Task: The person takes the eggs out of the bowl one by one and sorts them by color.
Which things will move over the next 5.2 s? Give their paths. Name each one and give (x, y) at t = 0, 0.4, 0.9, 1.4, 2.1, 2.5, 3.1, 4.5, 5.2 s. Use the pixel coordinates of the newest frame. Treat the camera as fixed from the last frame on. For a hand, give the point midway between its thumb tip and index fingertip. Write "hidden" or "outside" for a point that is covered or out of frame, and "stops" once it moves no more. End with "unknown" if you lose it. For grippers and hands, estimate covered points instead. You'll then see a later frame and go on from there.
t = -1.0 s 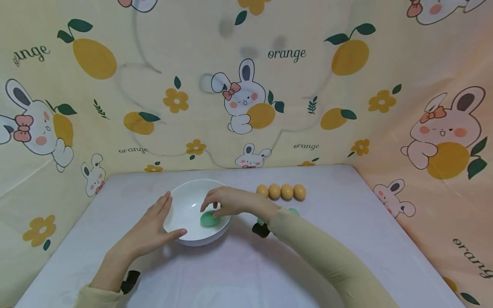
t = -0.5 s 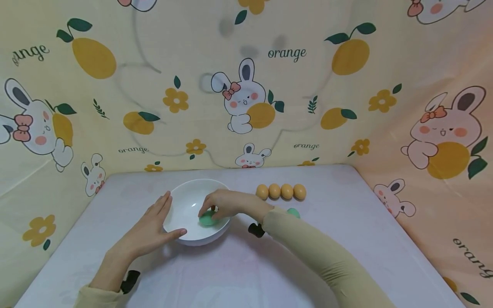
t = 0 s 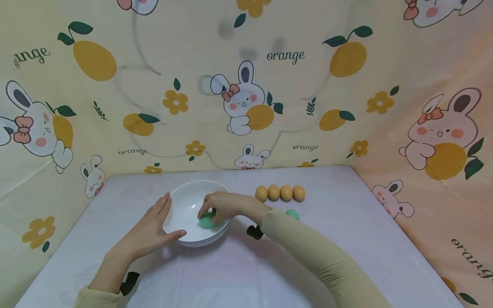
green egg: (207, 221) (207, 220) (205, 211) (208, 203) (234, 190) (255, 187) (289, 191) (306, 217) (306, 217)
right hand: (210, 221) (210, 220) (208, 213) (211, 205) (236, 189) (258, 186) (293, 188) (308, 212) (307, 212)

